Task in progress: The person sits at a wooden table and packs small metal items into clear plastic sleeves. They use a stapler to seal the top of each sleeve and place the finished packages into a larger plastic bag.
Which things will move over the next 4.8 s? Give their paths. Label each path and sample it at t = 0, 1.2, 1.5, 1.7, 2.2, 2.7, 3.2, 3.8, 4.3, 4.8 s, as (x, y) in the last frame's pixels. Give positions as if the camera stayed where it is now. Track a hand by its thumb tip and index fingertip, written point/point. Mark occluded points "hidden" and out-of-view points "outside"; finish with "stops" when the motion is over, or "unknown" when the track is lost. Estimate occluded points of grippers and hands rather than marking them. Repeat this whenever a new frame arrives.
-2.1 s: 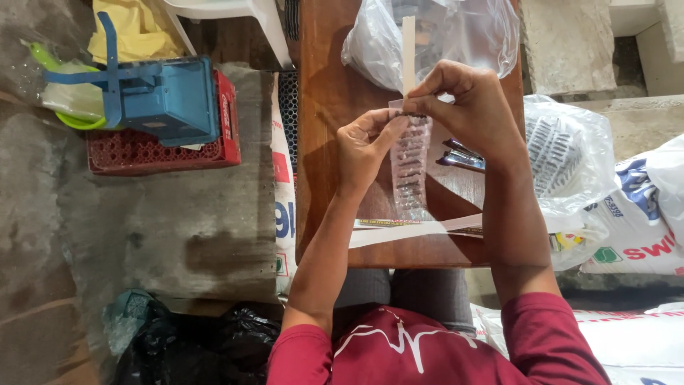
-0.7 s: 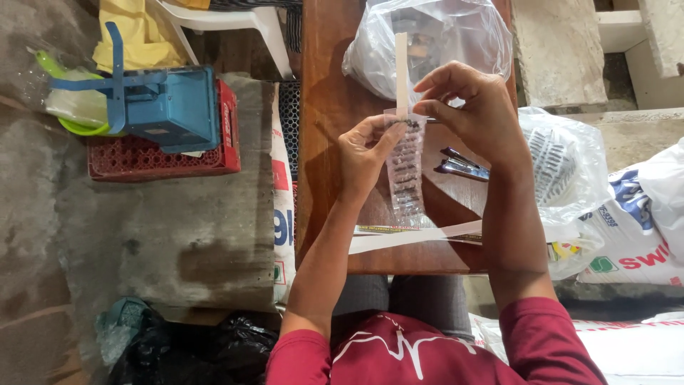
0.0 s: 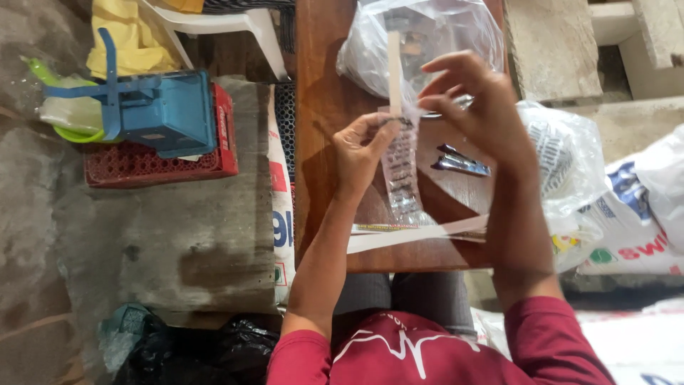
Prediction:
cardboard strip with clear plastic sachets: (402, 157) (418, 167) (418, 174) (418, 176) (418, 178) (422, 181) (428, 191) (409, 163) (398, 157) (397, 157)
purple metal stapler: (462, 163) (473, 129) (472, 130) (460, 138) (455, 141) (460, 142) (457, 151) (442, 162) (458, 167) (458, 167)
left hand: (395, 126)/(395, 121) (422, 140)/(419, 132) (428, 143)/(424, 136) (427, 145)/(426, 138) (425, 146)/(424, 138) (428, 145)/(430, 138) (437, 154)/(441, 145) (398, 124)/(396, 122) (386, 119)/(384, 113) (386, 119)/(386, 116)
right hand: (422, 99)/(426, 76) (446, 162)/(453, 110) (443, 162)/(449, 107) (435, 163)/(441, 122) (428, 161)/(440, 138) (432, 161)/(441, 140) (437, 165)/(440, 136) (440, 178)/(444, 151) (453, 62)/(450, 58) (420, 44)/(416, 44)

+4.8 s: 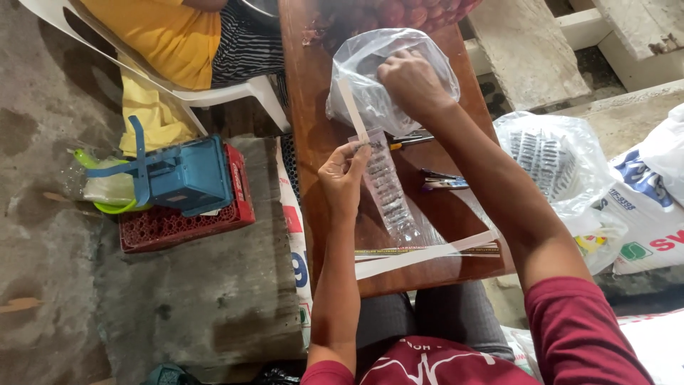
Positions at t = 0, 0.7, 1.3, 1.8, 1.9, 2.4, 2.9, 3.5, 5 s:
cardboard strip with clear plastic sachets: (383, 180) (392, 184) (410, 199) (425, 200) (425, 203) (426, 209) (424, 206) (425, 208) (429, 194)
small clear plastic sachet: hidden (394, 62) (426, 157) (433, 157) (434, 158) (439, 164) (435, 173) (432, 168) (423, 160)
left hand: (367, 149)/(367, 147) (375, 154)/(376, 152) (395, 180)/(392, 181) (416, 184)/(412, 184) (418, 184)/(415, 182) (418, 186)/(415, 184) (424, 183)/(419, 178) (426, 180)/(421, 176) (412, 169)/(409, 175)
right hand: (390, 83)/(387, 84) (409, 53)/(408, 54) (444, 147)/(439, 146) (436, 163)/(435, 160) (440, 160)/(436, 158) (456, 157)/(445, 157) (436, 169)/(430, 151) (430, 175)/(421, 150) (425, 156)/(423, 148)

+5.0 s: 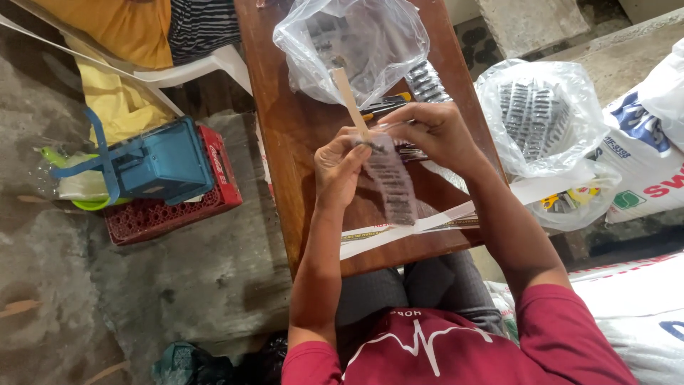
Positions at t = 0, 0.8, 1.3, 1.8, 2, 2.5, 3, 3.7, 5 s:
cardboard strip with clear plastic sachets: (391, 173) (391, 173) (391, 176) (392, 177) (392, 178) (391, 180) (390, 182) (371, 166) (390, 179)
small clear plastic sachet: (382, 136) (396, 131) (394, 134) (392, 136) (391, 138) (389, 139) (390, 138) (364, 127) (389, 138)
left hand: (370, 148)/(368, 154) (386, 147)/(386, 141) (388, 150)/(386, 145) (379, 145)/(386, 138) (388, 148)/(387, 142) (384, 145)/(385, 139) (384, 144)/(385, 138) (358, 134)/(358, 129) (383, 144)/(382, 139)
right hand: (384, 132)/(380, 123) (391, 120)/(400, 120) (385, 126)/(400, 122) (380, 129)/(400, 121) (378, 133)/(399, 124) (390, 133)/(395, 112) (389, 130)/(393, 111) (407, 112)/(407, 118) (413, 136)/(376, 128)

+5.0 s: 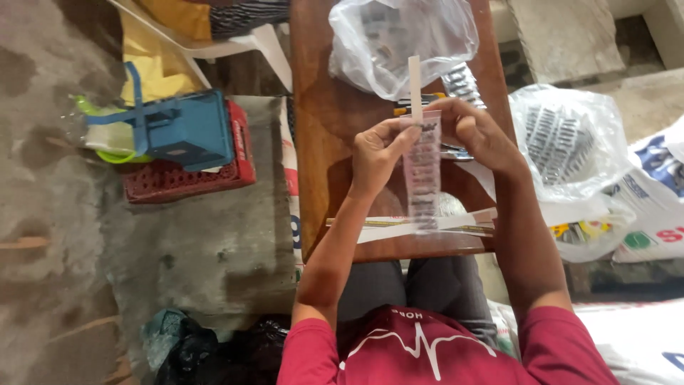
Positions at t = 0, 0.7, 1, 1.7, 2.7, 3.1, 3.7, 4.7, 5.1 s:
cardboard strip with clear plastic sachets: (422, 163) (360, 164) (365, 172) (371, 171) (387, 177) (397, 187) (411, 198) (405, 201) (400, 204)
small clear plastic sachet: (426, 124) (329, 116) hidden hidden (374, 130) (388, 140) (409, 154) (399, 154) (394, 156)
left hand: (420, 129)/(420, 124) (316, 125)/(313, 116) (327, 125)/(325, 124) (331, 126)/(334, 115) (368, 140)/(369, 135) (383, 154)/(385, 146) (401, 158)/(399, 154) (394, 160)/(392, 156) (389, 162)/(389, 159)
right hand: (456, 120)/(417, 112) (434, 196)/(401, 177) (411, 235)/(404, 182) (407, 228)/(408, 183) (407, 216)/(410, 183) (408, 211)/(413, 182) (415, 203)/(422, 173) (408, 207)/(425, 169) (403, 229)/(411, 183)

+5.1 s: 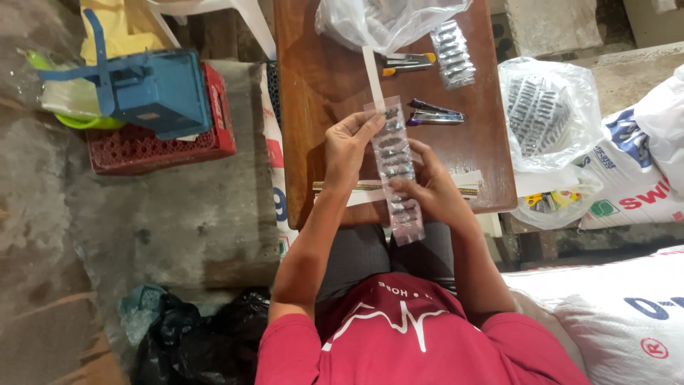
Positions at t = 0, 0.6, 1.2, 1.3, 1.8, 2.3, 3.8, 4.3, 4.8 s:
cardboard strip with clear plastic sachets: (393, 160) (404, 152) (416, 138) (417, 139) (418, 148) (416, 157) (421, 157) (384, 145) (357, 135)
purple metal stapler: (435, 113) (439, 108) (449, 89) (466, 78) (458, 89) (446, 94) (454, 117) (471, 122) (471, 122)
small clear plastic sachet: (388, 110) (408, 99) (425, 88) (426, 88) (425, 99) hidden (432, 108) (357, 107) (303, 136)
left hand: (383, 116)/(382, 114) (407, 107)/(406, 102) (422, 91)/(422, 89) (425, 90)/(424, 89) (431, 93)/(429, 89) (427, 100)/(427, 92) (435, 114)/(433, 107) (354, 120)/(351, 113) (302, 146)/(293, 139)
right hand: (395, 186)/(404, 139) (431, 126)/(430, 87) (438, 98)/(441, 83) (458, 81)/(463, 66) (442, 105)/(448, 67) (427, 110)/(434, 77) (455, 130)/(459, 100) (416, 193)/(407, 146) (421, 142)/(414, 106)

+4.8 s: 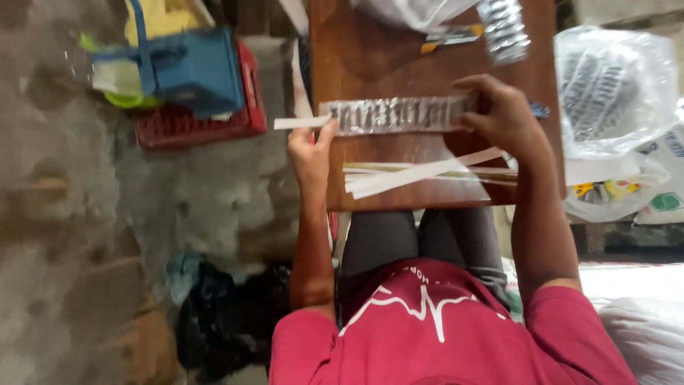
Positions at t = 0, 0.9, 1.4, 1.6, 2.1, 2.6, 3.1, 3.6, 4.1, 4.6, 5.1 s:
left hand: (332, 126)/(324, 119) (339, 136)/(341, 121) (353, 139)/(347, 116) (330, 132)/(329, 111) (341, 138)/(348, 117) (353, 134)/(363, 115) (374, 133)/(384, 114) (397, 124)/(406, 109) (412, 121)/(422, 106) (427, 124)/(439, 108) (445, 126)/(456, 110)
right hand: (458, 124)/(453, 84) (439, 209)/(435, 197) (438, 199)/(437, 196) (437, 198)/(439, 195) (436, 197)/(438, 196) (436, 195)/(439, 194) (439, 193)/(440, 194) (443, 191)/(443, 193) (445, 192)/(445, 192) stops

